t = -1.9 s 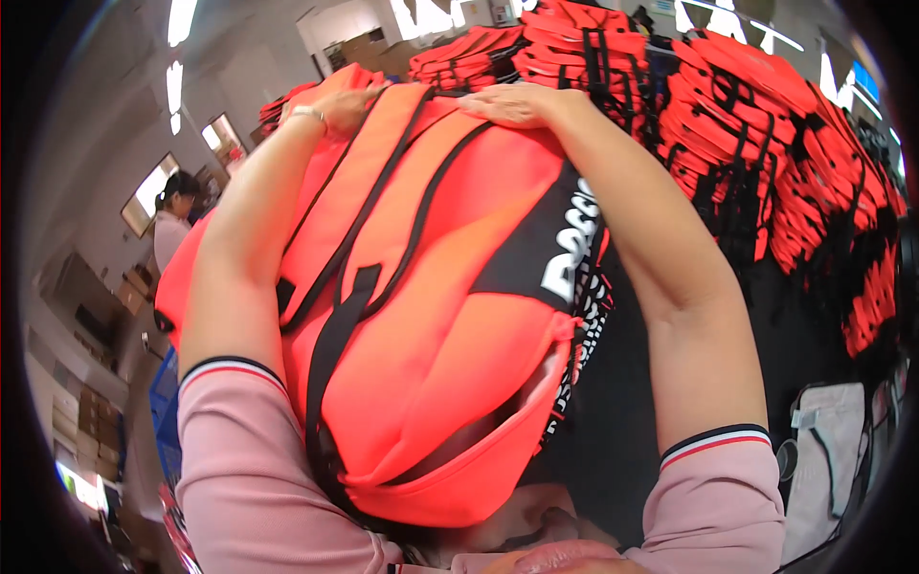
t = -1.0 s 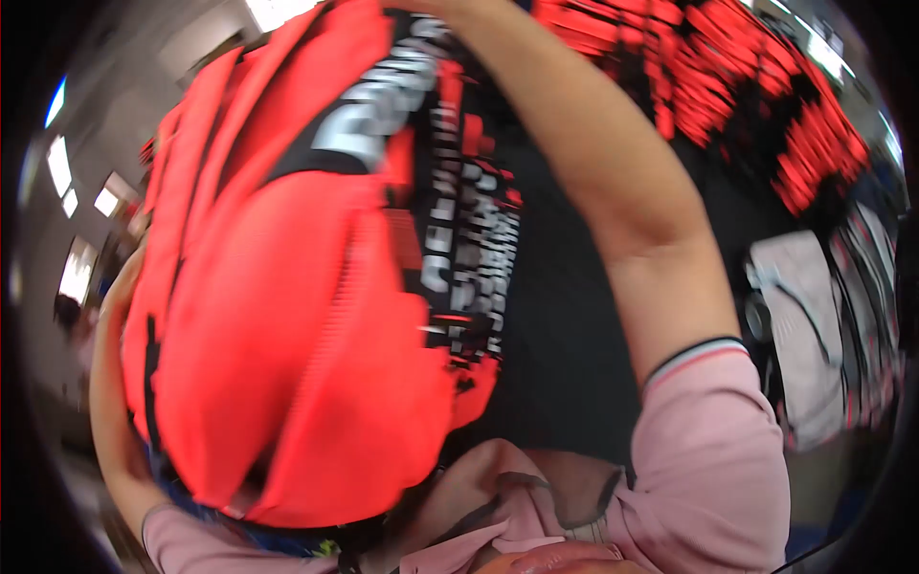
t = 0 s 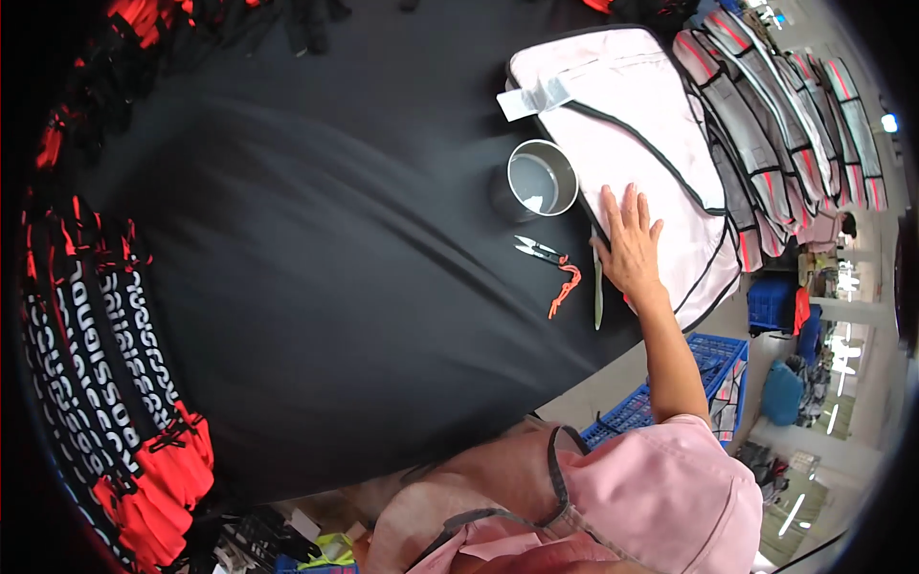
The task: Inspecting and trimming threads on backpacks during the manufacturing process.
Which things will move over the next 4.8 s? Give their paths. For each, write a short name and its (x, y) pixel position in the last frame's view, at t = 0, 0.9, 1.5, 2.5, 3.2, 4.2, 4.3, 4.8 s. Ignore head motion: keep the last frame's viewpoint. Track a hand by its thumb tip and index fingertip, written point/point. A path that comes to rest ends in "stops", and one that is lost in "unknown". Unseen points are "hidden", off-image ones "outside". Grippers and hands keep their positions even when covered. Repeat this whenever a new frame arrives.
inside-out backpack with pale pink lining: (639, 161) (64, 210) (355, 412) outside outside outside outside outside
black thread snips with orange cord: (543, 251) (543, 251) (543, 251) (430, 475) (412, 515) (502, 494) (478, 495) (382, 513)
left hand: (353, 510)/(347, 498) (235, 466)/(272, 386) (326, 544)/(314, 519) (396, 483)/(389, 467) (413, 513)/(401, 504) (262, 498)/(266, 467) (267, 511)/(275, 479) (362, 521)/(340, 499)

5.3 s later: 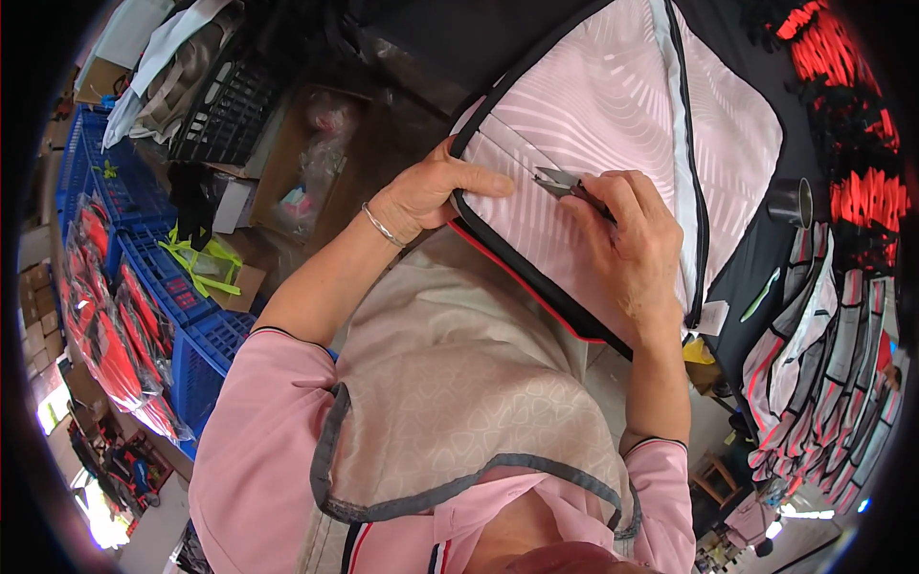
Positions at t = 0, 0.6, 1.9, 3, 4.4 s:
inside-out backpack with pale pink lining: (625, 158) (611, 159) (628, 151) (600, 143) (602, 144)
black thread snips with orange cord: (572, 187) (648, 145) (637, 210) (626, 161) (625, 209)
left hand: (504, 188)/(521, 148) (497, 126)/(497, 97) (551, 168)/(558, 157) (568, 198)/(557, 178) (576, 191)/(578, 185)
right hand: (571, 202)/(591, 190) (617, 152)/(641, 137) (624, 221)/(650, 210) (628, 162)/(635, 155) (622, 225)/(643, 218)

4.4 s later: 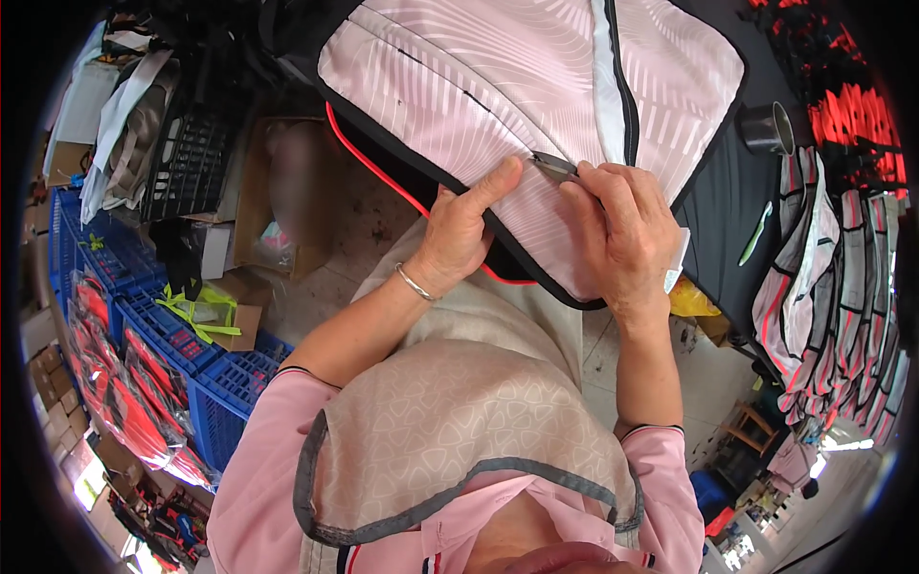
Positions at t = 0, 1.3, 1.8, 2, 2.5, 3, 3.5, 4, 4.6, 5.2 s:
inside-out backpack with pale pink lining: (531, 108) (522, 108) (520, 113) (521, 115) (519, 112) (538, 88) (544, 121) (546, 118) (634, 121) (635, 121)
black thread snips with orange cord: (564, 169) (597, 206) (594, 206) (590, 208) (628, 140) (607, 119) (719, 160) (743, 177) stops
green and white toothbrush: (755, 232) (755, 232) (755, 232) (755, 232) (755, 232) (755, 232) (755, 232) (781, 218) (808, 202) (788, 137)
left hand: (511, 164)/(519, 156) (555, 205)/(559, 187) (555, 206)/(554, 187) (553, 205)/(553, 187) (549, 202)/(554, 185) (411, 105)/(358, 70) (346, 151)/(329, 108) (348, 157)/(330, 116) outside (559, 10)/(578, 5)
right hand: (568, 188)/(588, 174) (600, 226)/(623, 212) (604, 226)/(622, 214) (603, 226)/(619, 216) (592, 168)/(630, 137) (590, 125)/(612, 107) (709, 173)/(701, 156) (764, 203)/(771, 205) (803, 231)/(810, 223) (796, 151)/(795, 149)

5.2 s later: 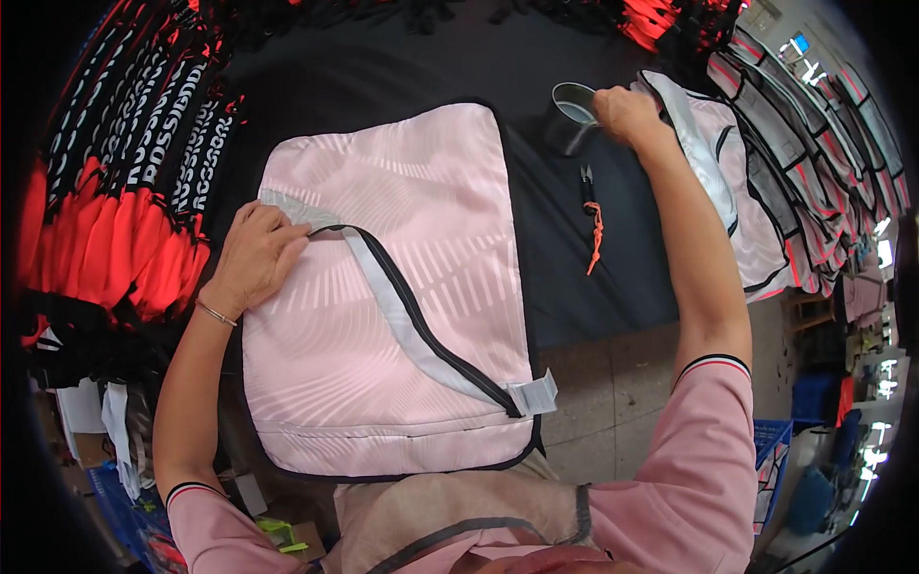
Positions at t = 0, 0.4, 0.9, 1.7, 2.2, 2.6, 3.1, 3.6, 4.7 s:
inside-out backpack with pale pink lining: (395, 294) (388, 305) (383, 311) (369, 302) (385, 309) (379, 321) (379, 330) (388, 358) (399, 360)
green and white toothbrush: (593, 103) (599, 106) (484, 105) (330, 207) (366, 243) (450, 353) (396, 304) (458, 367) (526, 389)
left hand: (299, 243)/(309, 221) (281, 204)/(252, 178) (291, 227)/(286, 216) (295, 240)/(295, 225) (289, 253)/(285, 233) (338, 275)/(351, 248) (360, 332)/(357, 333) (401, 412)/(419, 393) (394, 418)/(411, 400)
right hand: (608, 108)/(608, 107) (626, 124)/(624, 122) (524, 131)/(521, 115) (368, 215)/(350, 205) (414, 270)/(398, 255) (489, 384)/(463, 352) (446, 347)/(423, 315) (523, 389)/(490, 369) (580, 393)/(556, 381)

